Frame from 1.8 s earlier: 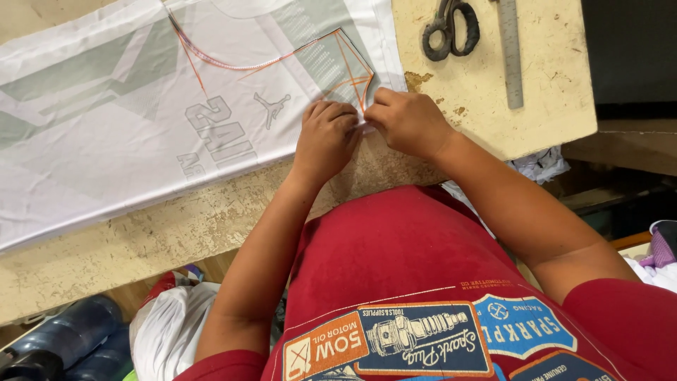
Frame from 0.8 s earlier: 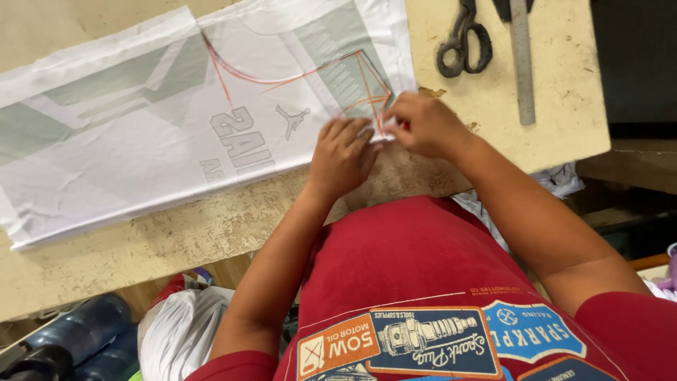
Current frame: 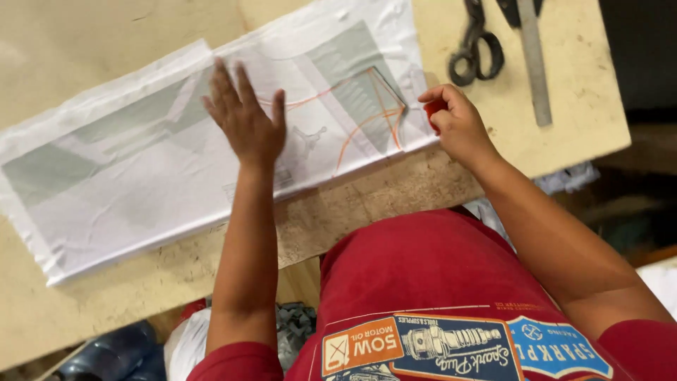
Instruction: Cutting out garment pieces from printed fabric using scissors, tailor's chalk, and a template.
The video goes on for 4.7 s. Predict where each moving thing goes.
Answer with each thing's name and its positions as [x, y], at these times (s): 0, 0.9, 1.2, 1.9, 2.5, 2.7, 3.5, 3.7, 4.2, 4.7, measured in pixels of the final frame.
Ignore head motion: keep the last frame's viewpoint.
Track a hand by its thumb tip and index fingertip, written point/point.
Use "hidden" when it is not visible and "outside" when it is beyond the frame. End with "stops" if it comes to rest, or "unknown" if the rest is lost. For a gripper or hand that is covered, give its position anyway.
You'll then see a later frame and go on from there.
orange tailor's chalk: [434, 109] [412, 150] [420, 140] [414, 103] [405, 98] [404, 97] outside [474, 97] [473, 131] [473, 131]
large black tailor's scissors: [475, 23] [475, 23] [475, 23] [475, 23] [475, 23] [475, 23] [475, 23] [475, 23] [475, 23] [462, 17]
left hand: [287, 93]/[247, 71] [398, 167]/[396, 154] [398, 170]/[395, 154] [391, 139]/[396, 116] [389, 138]/[396, 114] [388, 139]/[394, 118] [388, 134]/[398, 118] [387, 135]/[379, 120] [285, 179]/[270, 177] [291, 191]/[275, 188]
right hand: [431, 118]/[422, 103] [409, 154]/[409, 142] [420, 148]/[419, 129] [413, 102]/[423, 96] [406, 103]/[398, 85] [406, 102]/[397, 85] outside [472, 102]/[486, 85] [479, 112]/[479, 98] [467, 60]/[477, 33]

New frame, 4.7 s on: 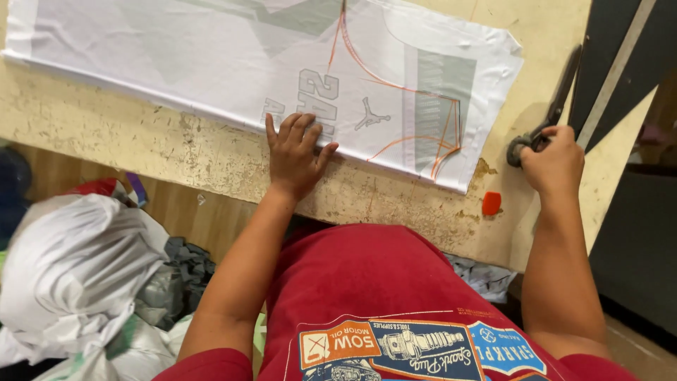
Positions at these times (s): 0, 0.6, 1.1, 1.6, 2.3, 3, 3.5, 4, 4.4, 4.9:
large black tailor's scissors: [553, 114] [455, 102] [416, 64] [420, 71] [360, 54] [358, 60] [341, 22] [335, 15] [338, 14] outside
left hand: [336, 144]/[321, 131] [329, 73]/[318, 63] [331, 50]/[310, 24] [334, 50]/[310, 23] [333, 50]/[310, 14] [331, 53]/[313, 15] [332, 52]/[314, 15] [332, 51]/[314, 15] [329, 43]/[314, 13] [320, 32]/[313, 13]
right hand: [526, 148]/[545, 134] [461, 165]/[484, 154] [448, 141]/[471, 119] [452, 142]/[470, 119] [371, 131]/[402, 113] [383, 134]/[379, 127] [349, 107]/[359, 97] [343, 104]/[346, 96] [349, 95]/[345, 93] [336, 69]/[342, 67]

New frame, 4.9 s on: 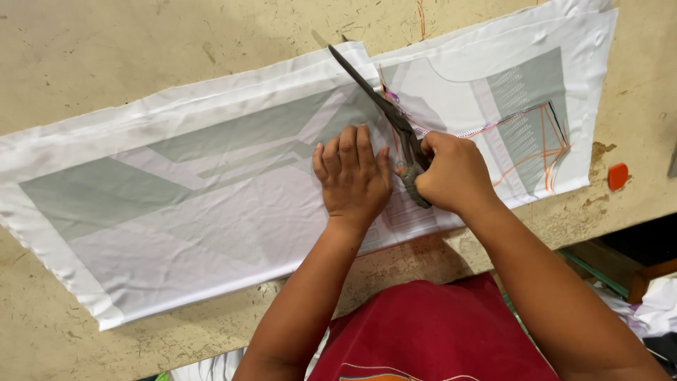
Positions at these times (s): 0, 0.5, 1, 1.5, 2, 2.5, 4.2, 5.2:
large black tailor's scissors: [391, 113] [394, 99] [451, 11] outside outside outside outside outside
small white, purple and black fabric scrap: [395, 98] [401, 77] [423, 53] [431, 42] hidden hidden hidden hidden
left hand: [387, 150]/[363, 128] [388, 148]/[365, 127] [387, 154]/[365, 135] [391, 160]/[373, 143] [398, 163]/[374, 143] [405, 157]/[369, 140] unknown
right hand: [419, 171]/[422, 162] [411, 165]/[434, 160] [435, 58]/[471, 27] [445, 30]/[428, 30] [534, 47]/[517, 51] [488, 322]/[498, 315] [603, 44]/[617, 30] outside

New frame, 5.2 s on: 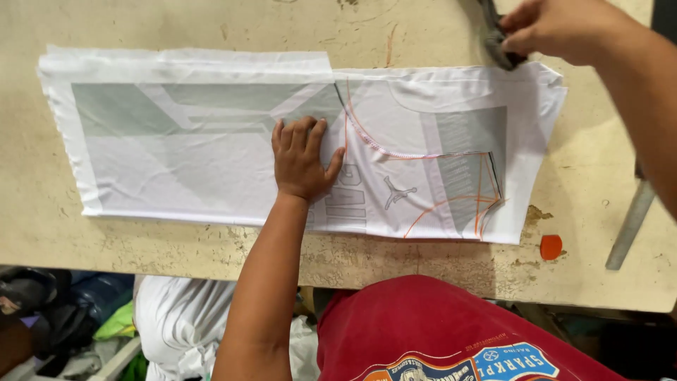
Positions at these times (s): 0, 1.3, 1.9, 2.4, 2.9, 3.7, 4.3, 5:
large black tailor's scissors: [493, 26] [372, 81] [361, 76] [325, 78] [308, 76] [269, 82] [266, 76] [280, 76]
left hand: [341, 149]/[324, 124] [335, 145]/[317, 121] [334, 145]/[317, 119] [333, 145]/[316, 122] [332, 144]/[314, 122] [329, 142]/[312, 118] [330, 149]/[310, 123] [128, 125]/[105, 115]
right hand: [503, 50]/[495, 36] [415, 117]/[428, 88] [422, 86]/[425, 87] [367, 111]/[384, 84] [346, 113]/[371, 84] [312, 114]/[331, 86] [318, 109]/[320, 82] [324, 114]/[333, 92]

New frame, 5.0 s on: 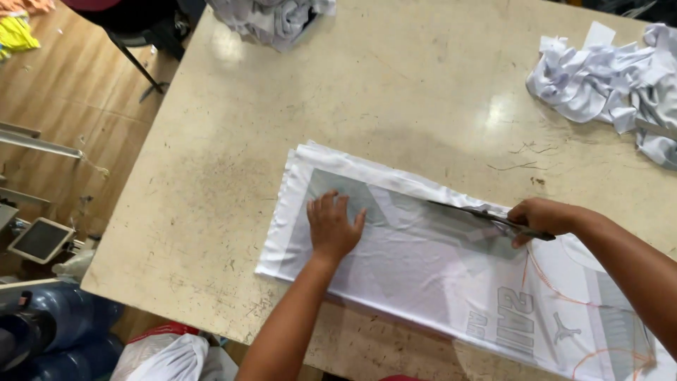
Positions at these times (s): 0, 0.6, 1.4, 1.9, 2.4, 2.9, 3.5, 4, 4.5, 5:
large black tailor's scissors: [489, 217] [490, 224] [468, 222] [450, 213] [433, 206] [417, 200] [398, 193] [399, 193] [383, 189] [375, 186]
right hand: [513, 252]/[518, 238] [517, 255]/[526, 240] [496, 248]/[508, 242] [473, 241]/[486, 232] [452, 236]/[469, 225] [438, 229]/[453, 218] [413, 225]/[434, 213] [429, 216]/[432, 214] [410, 212]/[417, 208] [392, 216]/[411, 206]

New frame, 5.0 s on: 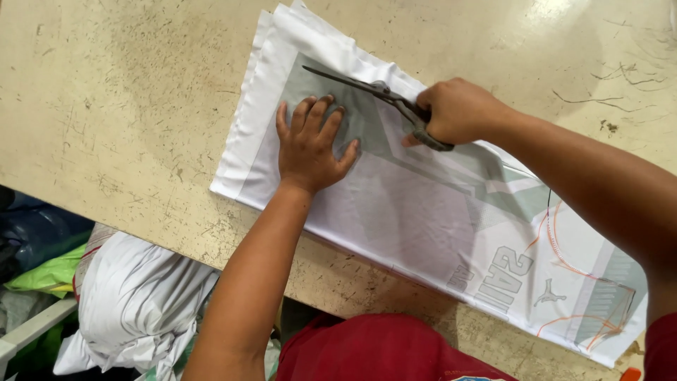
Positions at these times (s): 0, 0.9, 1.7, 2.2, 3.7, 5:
large black tailor's scissors: [386, 95] [353, 76] [336, 64] [349, 43] [231, 290] [220, 280]
folded white and grey printed fabric: [434, 206] [434, 206] [434, 206] [434, 206] [318, 186] [312, 180]
left hand: [355, 142]/[341, 114] [355, 141]/[339, 115] [357, 142]/[340, 116] [357, 143]/[340, 118] [226, 195]/[225, 190] [225, 190]/[226, 187]
right hand: [401, 145]/[430, 133] [403, 107]/[411, 100] [357, 111]/[393, 88] [353, 89]/[381, 77] [200, 325]/[209, 329] [194, 306]/[202, 310]

